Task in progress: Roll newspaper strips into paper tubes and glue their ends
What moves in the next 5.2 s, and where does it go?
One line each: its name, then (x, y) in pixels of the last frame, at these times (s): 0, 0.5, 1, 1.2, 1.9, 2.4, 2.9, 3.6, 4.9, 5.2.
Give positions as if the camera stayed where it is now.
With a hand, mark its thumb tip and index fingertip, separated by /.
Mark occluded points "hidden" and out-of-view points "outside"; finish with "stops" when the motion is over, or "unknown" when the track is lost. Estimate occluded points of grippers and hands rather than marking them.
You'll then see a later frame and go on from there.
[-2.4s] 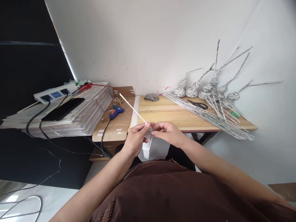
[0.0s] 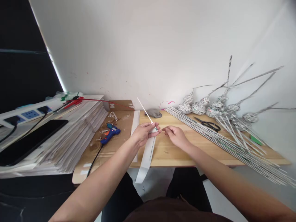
partly rolled white newspaper strip: (154, 129) (155, 122) (156, 123) (157, 124) (158, 125) (160, 126) stops
left hand: (156, 123)/(158, 124) (159, 117)/(161, 119) (159, 118)/(161, 121) (160, 119)/(162, 122) (161, 120)/(162, 123) (164, 124)/(165, 126) stops
right hand: (166, 129)/(163, 131) (153, 113)/(153, 114) (152, 109)/(153, 112) (161, 110)/(160, 109) (158, 112)/(153, 117) (158, 115)/(156, 118) (159, 116)/(158, 119) stops

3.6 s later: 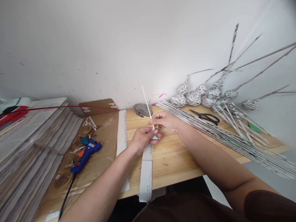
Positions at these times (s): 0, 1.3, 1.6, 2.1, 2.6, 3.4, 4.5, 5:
partly rolled white newspaper strip: (154, 136) (155, 137) (155, 136) (155, 137) (156, 138) (157, 130) (157, 129) (157, 139)
left hand: (160, 130)/(161, 132) (160, 130)/(162, 132) (160, 130)/(161, 131) (160, 130)/(162, 132) (160, 131)/(162, 133) (148, 115)/(149, 120) (146, 111)/(145, 104) (159, 137)/(158, 129)
right hand: (149, 121)/(151, 124) (150, 120)/(152, 123) (150, 123)/(152, 125) (151, 119)/(151, 122) (151, 118)/(150, 121) (156, 122)/(156, 124) (156, 121)/(156, 122) (153, 132)/(154, 132)

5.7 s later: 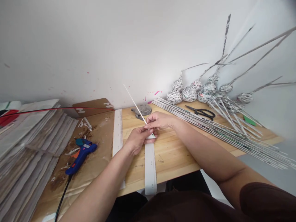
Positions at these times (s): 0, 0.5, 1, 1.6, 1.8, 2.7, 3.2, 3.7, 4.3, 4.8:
partly rolled white newspaper strip: (151, 136) (151, 136) (152, 136) (152, 136) (152, 137) (149, 133) (142, 128) (143, 125) (140, 125) (139, 127)
left hand: (155, 130)/(156, 129) (155, 130)/(156, 132) (155, 130)/(158, 134) (157, 133)/(158, 133) (157, 132)/(158, 135) (153, 128)/(151, 127) (143, 121)/(142, 123) (139, 118)/(139, 121) (136, 117)/(136, 117) (138, 118)/(136, 117)
right hand: (145, 128)/(149, 128) (145, 121)/(143, 125) (144, 122)/(146, 123) (144, 121)/(150, 120) (144, 119)/(151, 120) (142, 117)/(145, 121) (142, 126)/(140, 120) (142, 126)/(143, 123) (142, 130)/(144, 129) (138, 121)/(140, 124)

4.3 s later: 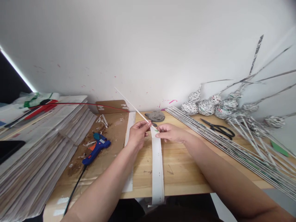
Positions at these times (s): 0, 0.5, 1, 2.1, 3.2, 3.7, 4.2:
right hand: (155, 136)/(157, 135) (153, 127)/(154, 129) (155, 127)/(156, 129) (154, 125)/(152, 123) (154, 127)/(149, 125) (154, 128)/(149, 127) (153, 128)/(148, 124)

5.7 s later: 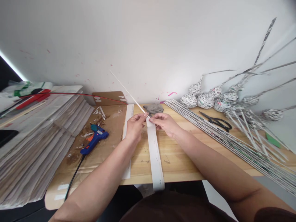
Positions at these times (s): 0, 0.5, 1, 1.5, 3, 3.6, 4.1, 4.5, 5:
partly rolled white newspaper strip: (149, 123) (150, 125) (149, 123) (156, 128) (151, 123) (148, 120) (150, 123) (149, 124) (151, 125)
left hand: (147, 113)/(147, 116) (150, 115)/(149, 118) (149, 114)/(148, 117) (158, 121)/(159, 123) (151, 115)/(150, 116) (145, 113)/(145, 113) (150, 116)/(149, 117) (150, 117)/(148, 118) (153, 118)/(152, 120)
right hand: (149, 119)/(152, 120) (149, 119)/(152, 124) (150, 123)/(156, 128) (157, 118)/(152, 120) (151, 124)/(153, 120) (151, 122)/(153, 125) (150, 122)/(152, 124) (150, 122)/(154, 128) (156, 119)/(156, 122)

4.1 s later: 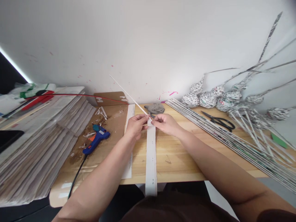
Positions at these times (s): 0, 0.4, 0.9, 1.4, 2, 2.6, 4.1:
partly rolled white newspaper strip: (150, 123) (149, 124) (152, 125) (158, 130) (158, 131) (152, 126) (151, 124)
left hand: (151, 116)/(150, 117) (151, 117)/(149, 118) (153, 118)/(153, 120) (162, 126)/(162, 125) (163, 127)/(163, 128) (154, 118)/(153, 118) (153, 118)/(153, 119)
right hand: (151, 122)/(153, 124) (151, 122)/(154, 128) (157, 119)/(157, 122) (157, 119)/(154, 122) (156, 120)/(156, 123) (152, 123)/(154, 124) (151, 107)/(151, 107)

